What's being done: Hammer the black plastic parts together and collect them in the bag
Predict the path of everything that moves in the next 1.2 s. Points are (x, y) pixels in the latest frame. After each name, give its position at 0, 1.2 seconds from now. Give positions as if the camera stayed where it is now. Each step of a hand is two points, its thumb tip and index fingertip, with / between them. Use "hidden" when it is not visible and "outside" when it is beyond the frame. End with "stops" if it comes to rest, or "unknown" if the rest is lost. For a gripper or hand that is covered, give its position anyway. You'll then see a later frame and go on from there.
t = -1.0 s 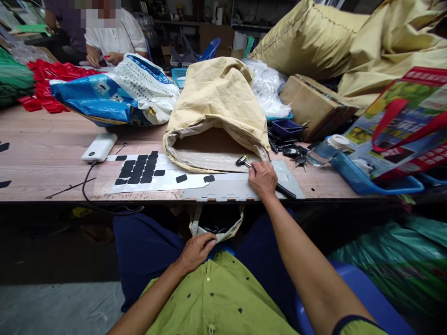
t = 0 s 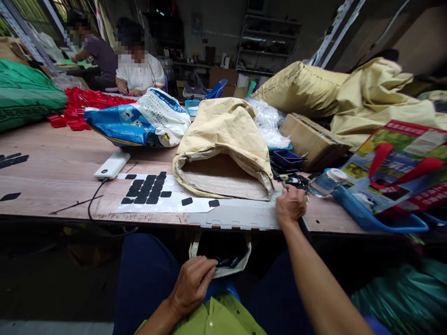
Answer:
small hammer with black grip: (291, 200) (306, 212)
beige cloth sack: (223, 147) (247, 146)
left hand: (211, 268)/(218, 262) (177, 169)/(160, 160)
right hand: (284, 191)/(284, 187) (345, 108)/(336, 114)

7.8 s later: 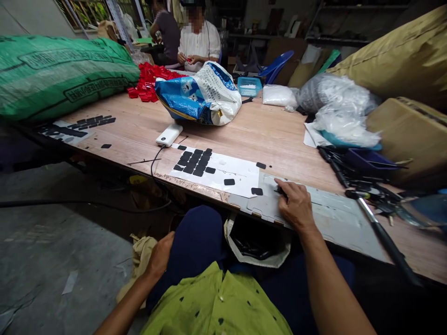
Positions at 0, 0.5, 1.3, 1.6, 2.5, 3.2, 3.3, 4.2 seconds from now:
small hammer with black grip: (381, 233) (381, 233) (381, 233) (381, 235) (326, 249) (300, 241) (300, 240) (355, 241)
black plastic part: hidden (283, 189) (272, 197) (271, 201) (271, 203) stops
right hand: (285, 196)/(277, 179) (285, 195)/(288, 176) (337, 207)/(336, 197) (367, 226)/(379, 221) (326, 250)/(325, 238) (295, 241)/(293, 219) (295, 240)/(292, 217) (344, 231)/(343, 221)

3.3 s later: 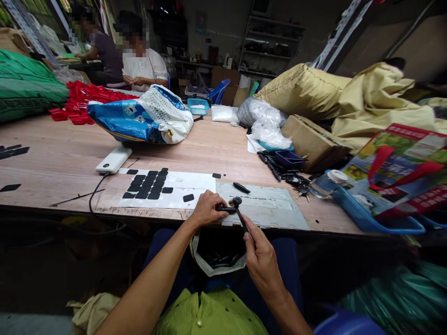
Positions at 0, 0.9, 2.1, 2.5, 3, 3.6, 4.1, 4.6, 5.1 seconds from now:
small hammer with black grip: (249, 234) (288, 220) (288, 214) (288, 213) (287, 213) (257, 225) (252, 223) (256, 222) (283, 209)
black plastic part: (241, 188) (241, 188) (241, 188) (243, 190) (228, 200) (228, 203) stops
left hand: (226, 214)/(227, 208) (225, 216)/(227, 208) (219, 255)/(220, 249) (246, 199)/(249, 191) (231, 204)/(231, 199) (227, 208)/(228, 202) (228, 207)/(228, 202) (228, 207)/(228, 202) (222, 208)/(228, 200)
right hand: (247, 235)/(242, 215) (281, 215)/(279, 207) (282, 207)/(280, 201) (281, 207)/(280, 201) (280, 207)/(280, 202) (257, 217)/(251, 206) (251, 216)/(243, 203) (253, 217)/(246, 204) (275, 201)/(272, 194)

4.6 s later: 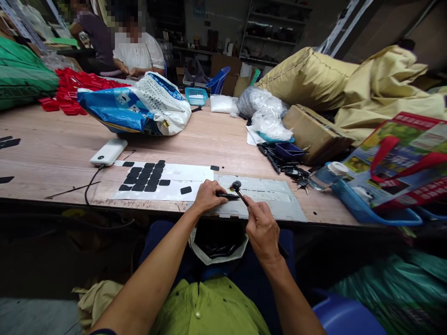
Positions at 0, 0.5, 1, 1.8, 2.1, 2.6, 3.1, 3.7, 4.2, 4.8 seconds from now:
small hammer with black grip: (254, 214) (282, 201) (282, 199) (281, 199) (281, 198) (282, 199) (281, 200) (281, 194) (284, 199) (284, 199)
black plastic part: (228, 195) (228, 197) (227, 196) (232, 243) hidden hidden hidden hidden hidden hidden
black plastic part: hidden hidden hidden hidden hidden hidden hidden hidden (262, 147) (221, 184)
left hand: (226, 200)/(227, 194) (221, 200)/(227, 192) (219, 202)/(227, 193) (233, 246)/(234, 244) (226, 242)/(230, 234) (213, 183)/(211, 172) (213, 185)/(212, 178) (213, 185)/(212, 177) (213, 185)/(213, 177) (217, 188)/(218, 184)
right hand: (252, 209)/(244, 196) (274, 194)/(271, 186) (275, 193)/(273, 187) (274, 193)/(273, 187) (275, 193)/(274, 187) (275, 193)/(274, 187) (275, 193)/(274, 187) (274, 175)/(273, 170) (260, 150)/(263, 151) (223, 187)/(222, 181)

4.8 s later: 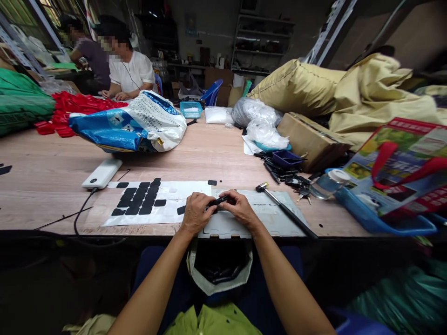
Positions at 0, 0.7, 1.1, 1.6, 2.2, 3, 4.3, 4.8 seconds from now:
small hammer with black grip: (286, 210) (286, 210) (286, 210) (282, 210) (248, 226) (272, 210) stops
left hand: (214, 206)/(215, 200) (214, 207)/(213, 202) (212, 209)/(215, 203) (215, 211)/(216, 204) (215, 212)/(216, 206) (211, 198)/(209, 209) (223, 205)/(221, 203) (221, 205)/(221, 201)
right hand: (220, 205)/(218, 197) (222, 203)/(219, 193) (243, 197)/(240, 189) (271, 203)/(270, 201) (239, 218)/(231, 205) (260, 203)/(257, 196) (260, 201)/(257, 197) (273, 180)/(274, 177)

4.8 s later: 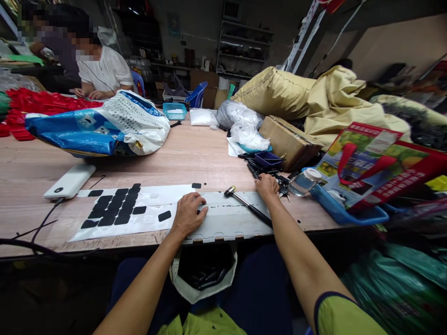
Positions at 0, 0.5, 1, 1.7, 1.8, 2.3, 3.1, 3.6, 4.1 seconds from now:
short black plastic piece: (257, 176) (248, 184) (249, 187) (259, 180) (258, 180) (254, 184) stops
black plastic part: hidden hidden hidden hidden hidden (243, 156) (208, 189) (202, 196) (200, 196)
left hand: (206, 207)/(206, 204) (206, 207)/(206, 204) (206, 207)/(206, 204) (205, 207)/(206, 204) (205, 207)/(206, 204) (205, 207)/(206, 203) (206, 205)/(204, 197) (200, 198)/(200, 201) (200, 200)/(196, 190)
right hand: (257, 180)/(258, 177) (250, 187)/(246, 183) (250, 188)/(248, 189) (256, 180)/(258, 177) (255, 179)/(257, 177) (242, 156)/(242, 155) (213, 186)/(213, 181) (210, 195)/(212, 194) (208, 198)/(209, 195)

